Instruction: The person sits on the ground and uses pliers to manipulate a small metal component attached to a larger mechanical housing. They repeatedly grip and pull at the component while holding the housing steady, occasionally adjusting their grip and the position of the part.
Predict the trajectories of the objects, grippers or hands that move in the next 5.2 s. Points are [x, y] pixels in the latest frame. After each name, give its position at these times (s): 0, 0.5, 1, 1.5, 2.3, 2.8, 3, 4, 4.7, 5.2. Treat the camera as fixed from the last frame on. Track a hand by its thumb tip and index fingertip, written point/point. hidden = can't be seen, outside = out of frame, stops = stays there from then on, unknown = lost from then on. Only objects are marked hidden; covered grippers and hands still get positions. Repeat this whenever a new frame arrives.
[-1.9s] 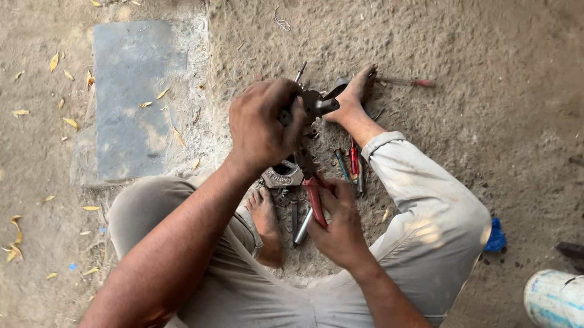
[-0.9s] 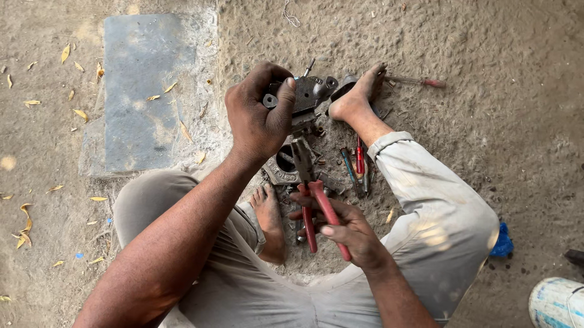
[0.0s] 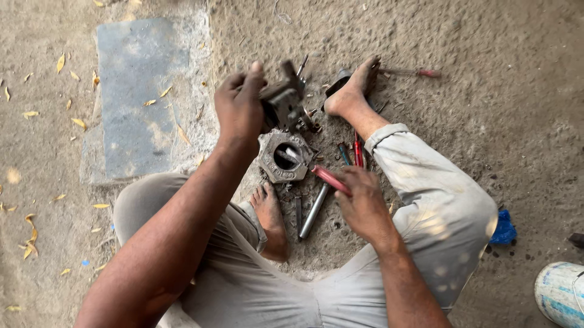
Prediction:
gray metal mechanical housing: [284, 100] [305, 136] [312, 137] [310, 137] [289, 101] [279, 89] [275, 90] [292, 98] [287, 156] [287, 71]
red-handled pliers: [323, 175] hidden hidden hidden [382, 186] [342, 151] [338, 156] [318, 175] [307, 200] [315, 172]
left hand: [257, 66]/[262, 81] [288, 103]/[293, 118] [296, 106]/[302, 120] [293, 107]/[302, 119] [269, 85]/[273, 88] [257, 78]/[261, 79] [254, 79]/[257, 78] [264, 82]/[276, 72] [292, 148]/[298, 150] [271, 67]/[279, 41]
right hand: [338, 190]/[335, 172] [325, 148]/[333, 133] [334, 151]/[339, 136] [338, 150]/[340, 139] [349, 180]/[357, 166] [325, 152]/[338, 141] [324, 131]/[337, 127] [327, 227]/[306, 210] [317, 220]/[327, 216] [337, 219]/[306, 199]

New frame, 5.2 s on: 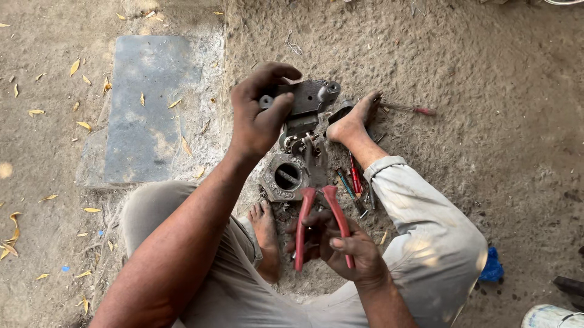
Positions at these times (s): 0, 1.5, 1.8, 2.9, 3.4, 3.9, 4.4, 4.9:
gray metal mechanical housing: [301, 102] [312, 130] [296, 107] [287, 115] [293, 116] [289, 114] [291, 115] [301, 122]
red-handled pliers: [318, 196] [306, 195] [315, 193] [311, 199] [303, 198] [304, 197] [311, 198] [303, 202]
left hand: [287, 96]/[297, 75] [305, 121]/[307, 109] [281, 96]/[281, 84] [259, 89]/[260, 82] [276, 91]/[278, 83] [265, 92]/[265, 86] [267, 93]/[267, 86] [281, 101]/[281, 87]
right hand: [337, 244]/[307, 221] [296, 231]/[297, 210] [327, 236]/[301, 212] [321, 255]/[298, 240] [293, 234]/[288, 219] [315, 244]/[291, 223] [332, 243]/[308, 233] [301, 242]/[292, 202]

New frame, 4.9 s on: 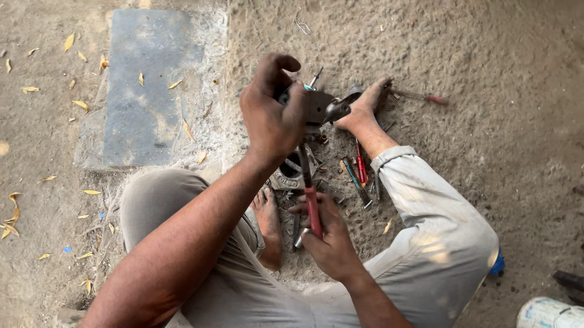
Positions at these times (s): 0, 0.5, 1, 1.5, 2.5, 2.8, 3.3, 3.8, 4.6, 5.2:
gray metal mechanical housing: [313, 110] [299, 102] [307, 106] [306, 104] [304, 103] [305, 102] [305, 103] [304, 104] [301, 106] [316, 110]
red-handled pliers: [310, 193] [316, 195] [314, 193] [323, 194] [325, 193] [328, 192] [324, 187] [322, 190] [308, 193] [313, 187]
left hand: [292, 86]/[292, 70] [274, 75]/[273, 65] [289, 81]/[287, 67] [287, 79]/[283, 66] [285, 78]/[282, 64] [284, 79]/[280, 65] [284, 78]/[281, 65] [284, 79]/[282, 65] [282, 81]/[280, 64] [297, 89]/[294, 73]
right hand: [307, 234]/[299, 193] [341, 245]/[309, 221] [313, 237]/[299, 193] [347, 234]/[310, 214] [355, 237]/[315, 217] [355, 234]/[317, 215] [324, 225]/[309, 195] [348, 233]/[317, 216] [314, 234]/[295, 204] [315, 219]/[313, 202]

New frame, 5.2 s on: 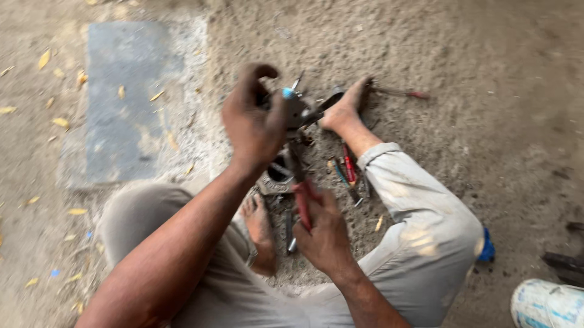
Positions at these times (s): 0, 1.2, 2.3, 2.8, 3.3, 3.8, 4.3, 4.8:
gray metal mechanical housing: [295, 113] [284, 173] [330, 169] [310, 149] [279, 141] [274, 125] [271, 100] [277, 95]
red-handled pliers: [302, 190] [341, 210] [341, 210] [341, 210] [341, 210] [341, 202] [327, 154] [356, 124]
left hand: [274, 94]/[270, 78] [281, 132]/[287, 150] [335, 138]/[327, 154] [317, 116]/[321, 123] [280, 102]/[277, 115] [253, 68]/[269, 89] [237, 44]/[252, 73] [254, 45]/[259, 63]
right hand: [304, 221]/[301, 205] [317, 202]/[327, 193] [354, 182]/[356, 178] [330, 159]/[331, 161] [342, 157]/[340, 154] [318, 204]/[323, 206] [317, 130]/[326, 130] [324, 116]/[336, 110]

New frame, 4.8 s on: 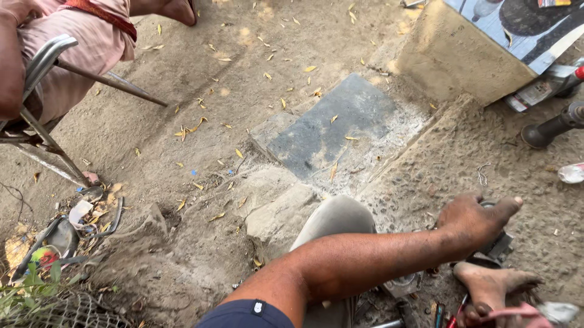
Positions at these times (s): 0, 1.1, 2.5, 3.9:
gray metal mechanical housing: [494, 242] [493, 225] [498, 265] [493, 269]
red-handled pliers: [506, 314] [432, 318] [423, 319] [410, 319]
left hand: [522, 205]/[494, 208] [550, 207]/[528, 215] [539, 268]/[511, 259] [533, 274]/[507, 262]
right hand: [491, 282]/[505, 289] outside/[419, 326] outside outside

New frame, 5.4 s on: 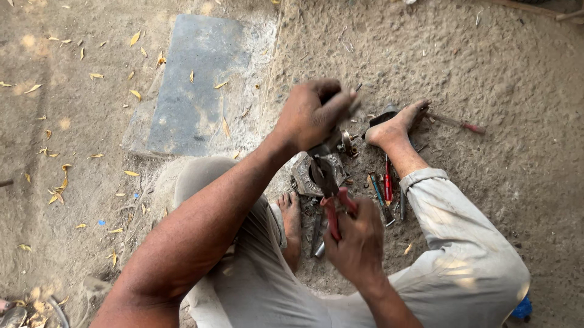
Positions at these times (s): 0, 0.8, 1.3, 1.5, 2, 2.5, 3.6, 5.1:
gray metal mechanical housing: [332, 126] [335, 128] [332, 127] [319, 125] [335, 126] [323, 131] [321, 121] [346, 151]
red-handled pliers: [333, 199] [337, 210] [329, 201] [327, 199] [334, 209] [328, 202] [334, 206] hidden
left hand: [349, 94]/[339, 116] [355, 98]/[340, 113] [352, 91]/[335, 115] [339, 81]/[325, 107] [356, 90]/[337, 114] [342, 86]/[327, 111] [331, 76]/[327, 102] [358, 114]/[352, 130]
right hand: [324, 243]/[314, 231] [371, 245]/[341, 246] [325, 233]/[324, 222] [327, 231]/[318, 215] [364, 253]/[328, 237] [332, 234]/[324, 216] [342, 224]/[343, 219] [339, 183]/[330, 187]

